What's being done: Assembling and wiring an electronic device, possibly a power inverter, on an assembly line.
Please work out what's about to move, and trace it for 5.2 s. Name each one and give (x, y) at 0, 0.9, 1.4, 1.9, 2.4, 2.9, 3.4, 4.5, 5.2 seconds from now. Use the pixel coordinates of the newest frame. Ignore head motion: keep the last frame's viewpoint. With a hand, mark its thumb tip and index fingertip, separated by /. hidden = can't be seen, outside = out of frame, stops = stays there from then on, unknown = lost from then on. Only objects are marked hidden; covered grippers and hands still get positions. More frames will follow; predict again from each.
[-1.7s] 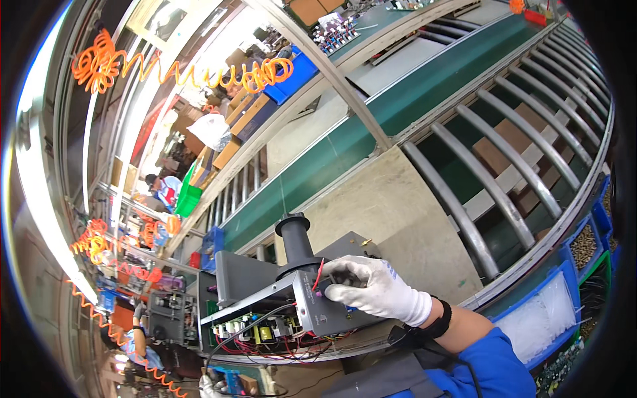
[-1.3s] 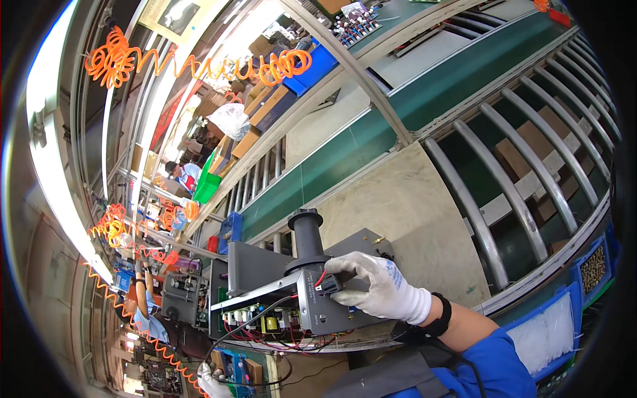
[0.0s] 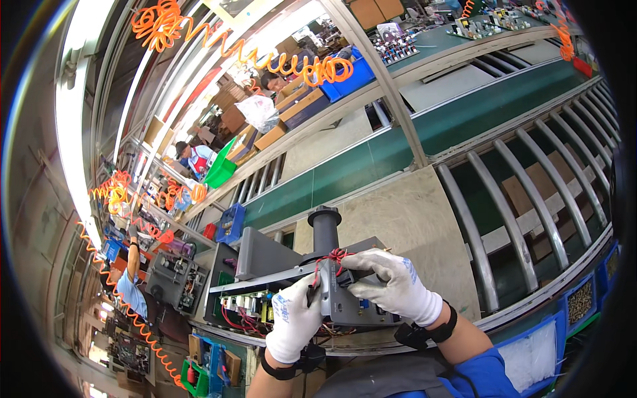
red twisted wire with black sleeve: (320, 271) (285, 277) (215, 313) (215, 332) (215, 342) (215, 349) (238, 352) (226, 353) (231, 340)
black cable with white connector: hidden (311, 352) (295, 351) (251, 376) (311, 360) (292, 355) (306, 352) (375, 324) (367, 335)
left hand: (321, 288)/(321, 276) (281, 287)/(284, 285) (208, 331)/(223, 315) (182, 367)/(189, 366) (185, 360)/(189, 353) (237, 348)/(250, 345) (260, 358)/(267, 352) (243, 348)/(250, 343) (253, 339)/(246, 320)
right hand: (352, 291)/(345, 262) (336, 306)/(343, 258) (348, 312)/(354, 264) (358, 351)/(374, 337) (309, 352)/(321, 345) (286, 351)/(289, 349) (302, 351)/(304, 352) (316, 313)/(320, 309) (312, 312)/(320, 309)

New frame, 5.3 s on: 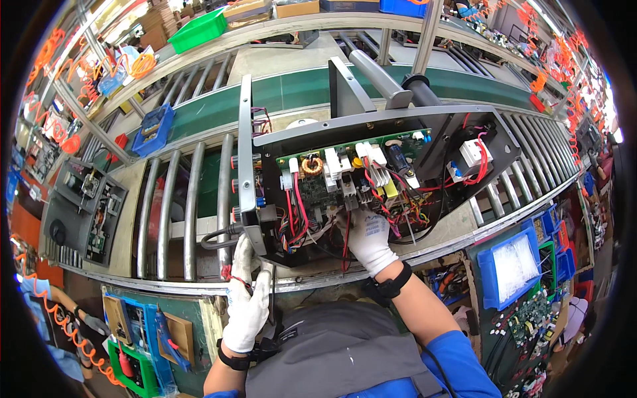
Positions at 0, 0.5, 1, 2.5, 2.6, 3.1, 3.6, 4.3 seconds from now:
red twisted wire with black sleeve: (237, 279) (236, 278) (309, 361) (531, 199) (524, 184) (499, 185) (489, 158) (476, 164)
left hand: (262, 275)/(246, 243) (258, 274)/(244, 246) (303, 387)/(295, 365) (398, 158)/(395, 145) (388, 139)/(381, 132) (413, 123)/(411, 114) (366, 139)/(367, 128) (370, 149)/(378, 136)
right hand: (340, 220)/(348, 214) (345, 220)/(346, 213) (368, 344)/(366, 336) (609, 205)/(606, 200) (602, 200)/(598, 198) (592, 165)/(586, 159) (586, 156)/(579, 148) (569, 119)/(564, 115)

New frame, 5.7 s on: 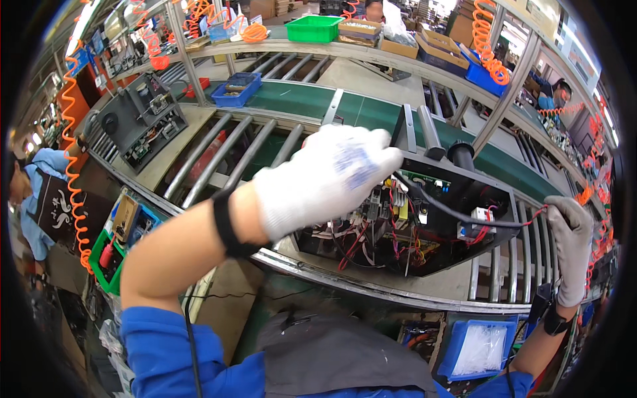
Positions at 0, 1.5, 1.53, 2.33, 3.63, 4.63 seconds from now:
red twisted wire with black sleeve: (453, 214) (421, 194) (422, 194) (433, 166) (476, 183) (476, 183)
left hand: (363, 178)/(376, 167) (327, 220)/(321, 213) (327, 220)/(321, 213) (319, 234)/(311, 238) (353, 258)/(347, 258) (331, 267)/(322, 256)
right hand: (557, 211)/(553, 206) (537, 201)/(532, 195) (537, 199)/(533, 194) (499, 159)/(499, 157) (353, 294)/(355, 292) (346, 251)/(349, 249)

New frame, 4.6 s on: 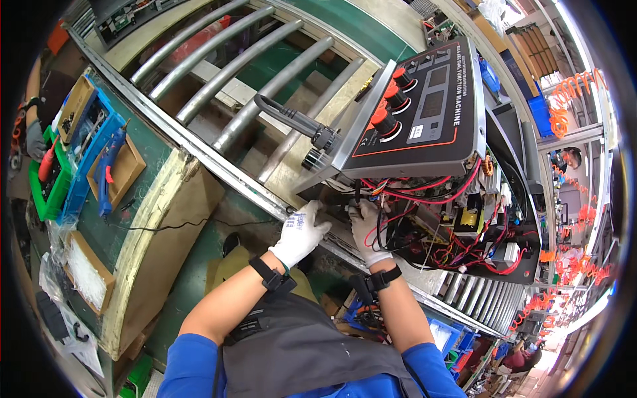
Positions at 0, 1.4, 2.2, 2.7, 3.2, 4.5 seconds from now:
left hand: (327, 224)/(318, 206) (316, 218)/(317, 217) (315, 219)/(316, 215) (306, 198)/(307, 188) (291, 171)/(284, 180) (279, 226)/(280, 226)
right hand: (348, 210)/(352, 208) (347, 205)/(348, 206) (329, 214)/(335, 197) (320, 218)/(323, 209) (319, 188)/(326, 180) (427, 318)/(427, 311)

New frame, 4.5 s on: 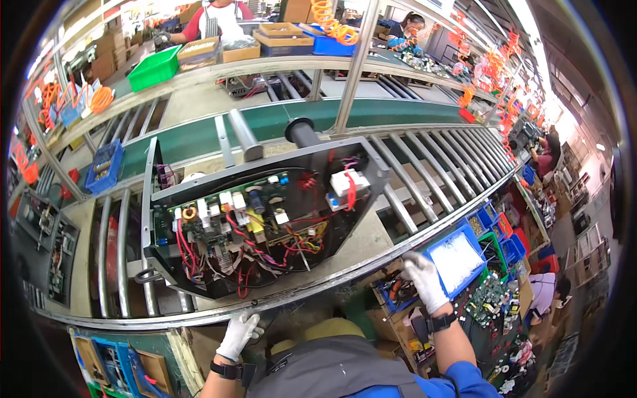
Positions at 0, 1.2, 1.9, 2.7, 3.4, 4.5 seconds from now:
open grey metal machine chassis: (254, 221) (254, 221) (239, 224) (234, 213) (234, 209) (233, 207)
blue hot glue gun: (144, 383) (144, 369) (148, 396) (297, 228) (303, 225) (312, 233)
left hand: (256, 317)/(260, 316) (157, 378)/(159, 388) outside (320, 254)/(324, 247) (333, 256)/(321, 237) (338, 268)/(325, 238)
right hand: (407, 263)/(404, 257) (376, 166)/(374, 138) (342, 190)/(344, 148) (348, 193)/(348, 155) (345, 190)/(344, 158) (344, 191)/(342, 155)

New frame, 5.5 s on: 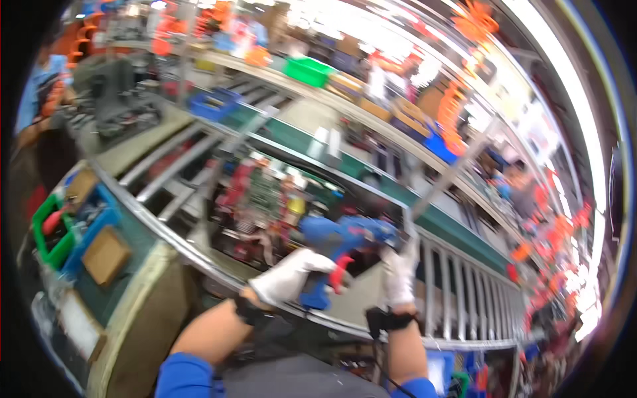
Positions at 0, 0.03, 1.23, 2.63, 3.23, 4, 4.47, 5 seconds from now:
blue hot glue gun: (338, 244) (338, 240) (95, 254) (109, 247) (104, 249) (101, 239) (116, 247) (120, 253)
left hand: (328, 261)/(340, 260) (333, 262)/(345, 261) (97, 265)/(101, 264) (114, 258)/(116, 271) (106, 257)/(109, 262) (102, 261)/(96, 252) (108, 269)/(108, 253) (108, 283)/(105, 261)
right hand: (382, 245)/(398, 216) (384, 245)/(402, 215) (397, 236)/(399, 224) (413, 248)/(406, 246) (395, 248)/(410, 232) (406, 241)/(402, 233) (408, 245)/(398, 243) (406, 245)/(401, 241)

